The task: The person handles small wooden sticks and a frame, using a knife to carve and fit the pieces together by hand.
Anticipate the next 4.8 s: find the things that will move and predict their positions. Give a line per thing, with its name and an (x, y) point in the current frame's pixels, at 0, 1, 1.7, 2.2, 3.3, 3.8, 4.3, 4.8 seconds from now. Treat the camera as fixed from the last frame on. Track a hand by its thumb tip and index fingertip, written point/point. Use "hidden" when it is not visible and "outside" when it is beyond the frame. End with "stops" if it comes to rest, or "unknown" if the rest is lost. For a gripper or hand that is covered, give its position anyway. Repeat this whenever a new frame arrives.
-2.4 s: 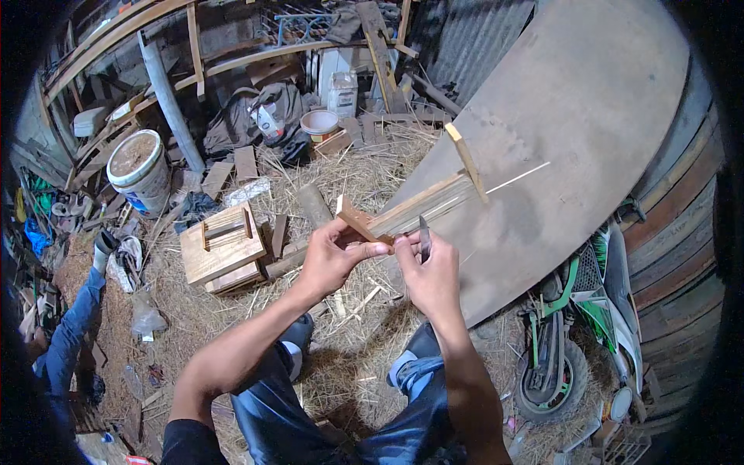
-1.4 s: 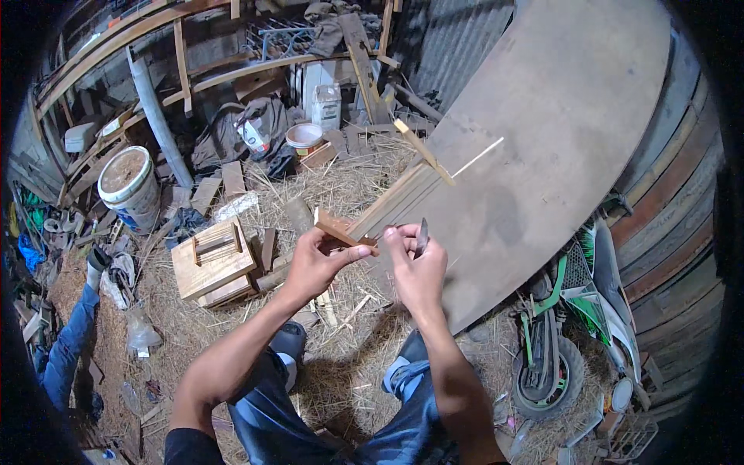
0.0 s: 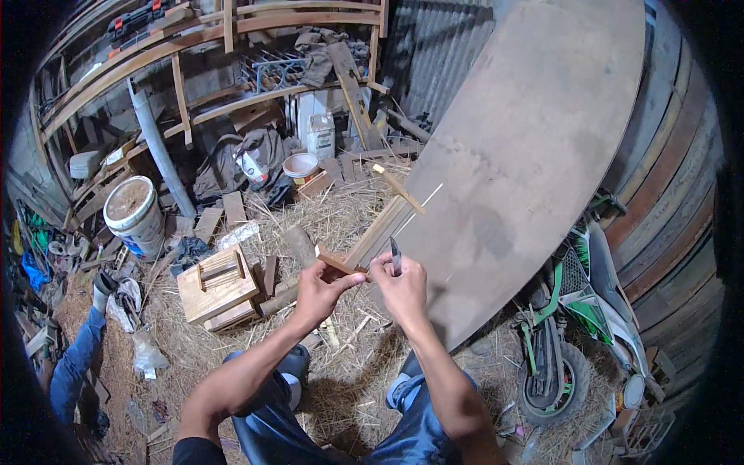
small wooden frame with thin bars: (377, 230) (381, 257) (368, 260) (332, 243) (330, 262) (343, 264) stops
knife with dark handle: (396, 260) (413, 271) (404, 270) (394, 262) (374, 225) (390, 222) (366, 241) (376, 232)
thin wooden stick: (412, 217) (392, 231) (369, 233) (322, 222) (332, 244) (346, 257) stops
left hand: (363, 277)/(354, 264) (366, 288)/(365, 275) (370, 289)/(368, 275) (341, 262)/(341, 242) (331, 255)/(340, 261) (343, 267)/(350, 273) stops
right hand: (376, 262)/(378, 270) (383, 255)/(382, 252) (385, 251)/(381, 255) (405, 252)/(401, 263) (395, 250)/(390, 234) (403, 248)/(398, 233) (393, 254)/(388, 242) (395, 256)/(391, 243)

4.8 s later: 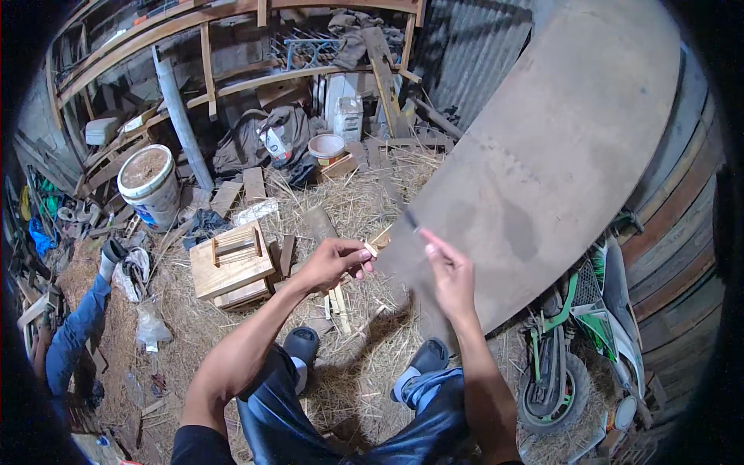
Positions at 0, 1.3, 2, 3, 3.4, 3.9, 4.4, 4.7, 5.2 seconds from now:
small wooden frame with thin bars: (371, 248) (362, 258) (376, 242) (372, 245) (370, 251) (377, 263) (373, 255) (344, 250) (335, 237)
knife with dark handle: (412, 221) (418, 255) (408, 252) (398, 264) (419, 268) (409, 278) (400, 276) (401, 283) (405, 306)
thin wooden stick: (374, 241) (379, 238) (383, 236) (373, 236) (379, 239) (383, 254) (385, 253) (390, 249) (393, 245)
left hand: (368, 253)/(372, 260) (370, 247)/(377, 254) (374, 250)/(379, 255) (369, 245)/(372, 256) (372, 253)/(376, 260) (371, 268)/(374, 281) (375, 268)/(373, 274) (374, 269)/(374, 259) (362, 265)/(373, 252)
right hand: (429, 248)/(425, 235) (419, 254)/(412, 242) (411, 254)/(405, 239) (408, 274)/(387, 245) (398, 266)/(391, 242) (396, 278)/(384, 259) (396, 277)/(386, 255) (397, 274)/(391, 252) (394, 263)/(390, 250)

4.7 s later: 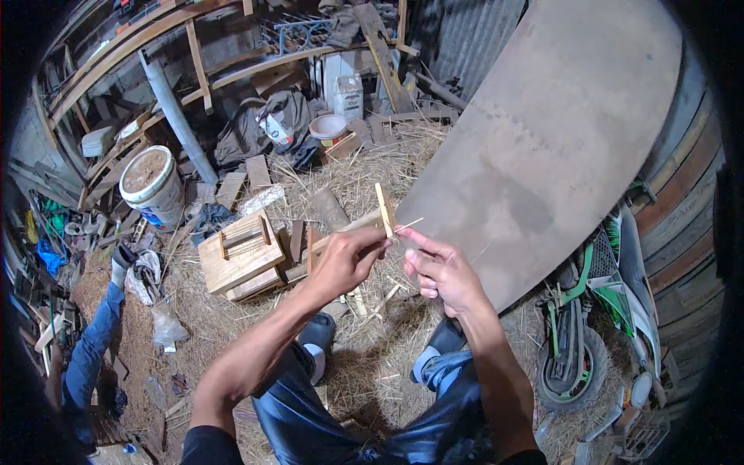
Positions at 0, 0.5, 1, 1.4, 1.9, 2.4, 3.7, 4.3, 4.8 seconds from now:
small wooden frame with thin bars: (351, 232) (341, 220) (390, 255) (384, 259) (365, 231) (354, 231) (366, 231) (387, 269) (386, 268)
knife with dark handle: (414, 263) (419, 287) (421, 260) (413, 266) (452, 241) hidden (437, 252) (452, 298) (456, 298)
thin wooden stick: (400, 228) (402, 224) (407, 241) (396, 245) (402, 235) (399, 244) (383, 241) (408, 259) (410, 241)
left hand: (384, 250)/(384, 240) (371, 246)/(383, 232) (393, 255)/(396, 266) (384, 261)/(387, 271) (392, 248)/(388, 246) (375, 258)/(389, 245) (353, 208)/(353, 205) (389, 256)/(384, 249) (396, 257)/(398, 264)
right hand: (409, 254)/(401, 231) (405, 242)/(400, 228) (418, 261)/(406, 242) (407, 266)/(395, 247) (419, 232)/(415, 224) (411, 245)/(415, 244) (408, 245)/(404, 255) (419, 259)/(416, 260) (439, 224)/(433, 222)

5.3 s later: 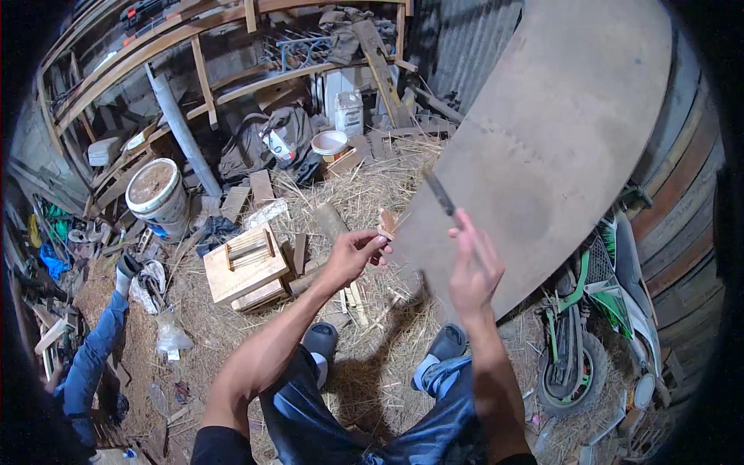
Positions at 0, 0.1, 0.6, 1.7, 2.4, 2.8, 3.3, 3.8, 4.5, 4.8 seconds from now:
small wooden frame with thin bars: (381, 236) (380, 233) (376, 237) (383, 248) (392, 250) (393, 243) (381, 234) (357, 232) (358, 238) (361, 239)
knife with dark handle: (449, 207) (405, 222) (387, 230) (414, 258) (416, 261) (418, 270) (412, 260) (411, 260) (423, 279) (423, 293)
thin wooden stick: (393, 228) hidden hidden (399, 239) (404, 245) (407, 240) (410, 234) (406, 231) hidden hidden
left hand: (382, 239)/(389, 239) (381, 236)/(388, 236) (379, 234)/(385, 236) (386, 248)/(389, 259) (393, 256)/(396, 263) (400, 254)/(397, 261) (389, 244)/(388, 251) (388, 244)/(387, 237) (390, 256)/(395, 245) (384, 263)/(396, 251)
right hand: (451, 237)/(450, 218) (424, 251)/(424, 225) (405, 258)/(402, 231) (410, 254)/(403, 239) (408, 258)/(404, 251) (411, 249)/(413, 248) (409, 251)/(402, 237) (410, 252)/(403, 235) (411, 247)/(411, 244) (414, 242)/(416, 245)

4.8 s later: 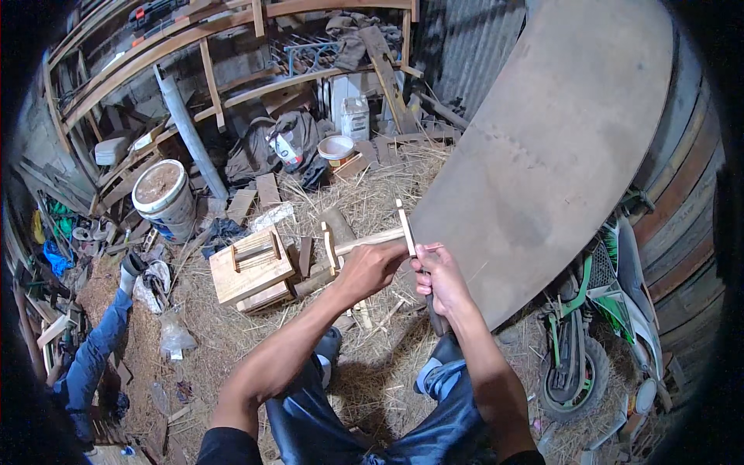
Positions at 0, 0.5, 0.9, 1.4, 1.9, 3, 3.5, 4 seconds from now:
small wooden frame with thin bars: (369, 242) (366, 236) (368, 236) (374, 239) (400, 242) (403, 238) (407, 241) (405, 253)
knife with dark handle: (429, 295) (429, 296) (428, 295) (433, 288) (429, 277) (413, 256) (421, 255) (428, 264)
left hand: (391, 266)/(403, 253) (389, 266)/(402, 251) (394, 262)/(402, 252) (399, 253)/(397, 248) (405, 254)/(401, 261) (398, 248)/(400, 254) (399, 255)/(399, 263) (404, 261)/(401, 271)
right hand: (421, 245)/(422, 248) (420, 248)/(420, 248) (419, 246)/(420, 249) (418, 244)/(419, 248) (419, 250)/(422, 254) (413, 254)/(407, 239) (415, 255)/(408, 236) (415, 255)/(408, 242)

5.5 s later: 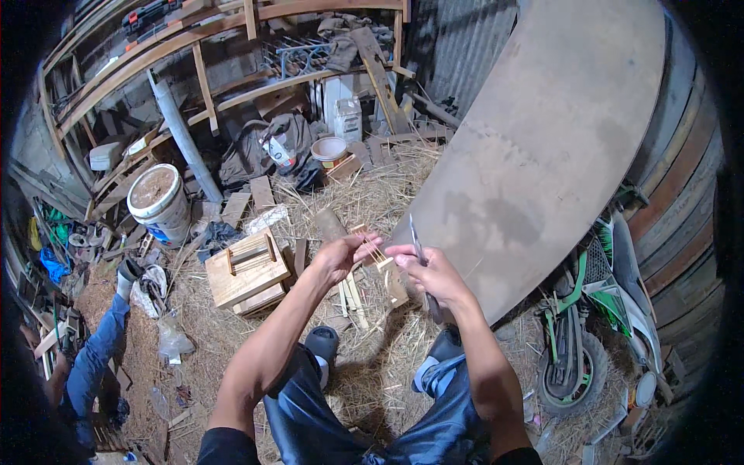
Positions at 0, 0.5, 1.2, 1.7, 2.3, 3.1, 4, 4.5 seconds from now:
small wooden frame with thin bars: (377, 263) (381, 263) (377, 250) (373, 243) (367, 242) (332, 314) (378, 290) (378, 290)
knife with dark handle: (422, 262) (420, 260) (420, 254) (411, 265) (405, 267) (363, 338) (365, 323) hidden
left hand: (362, 235)/(371, 233) (363, 238)/(371, 236) (362, 230)/(368, 227) (371, 235)/(372, 225) (350, 232)/(352, 231) (328, 304)/(334, 300) (353, 316)/(344, 314) (313, 292)/(310, 291)
right hand: (400, 262)/(391, 259) (392, 266)/(391, 254) (394, 265)/(395, 253) (402, 269)/(403, 253) (388, 264)/(386, 262) (337, 313)/(339, 318) (365, 325)/(369, 318) (373, 319)/(374, 316)

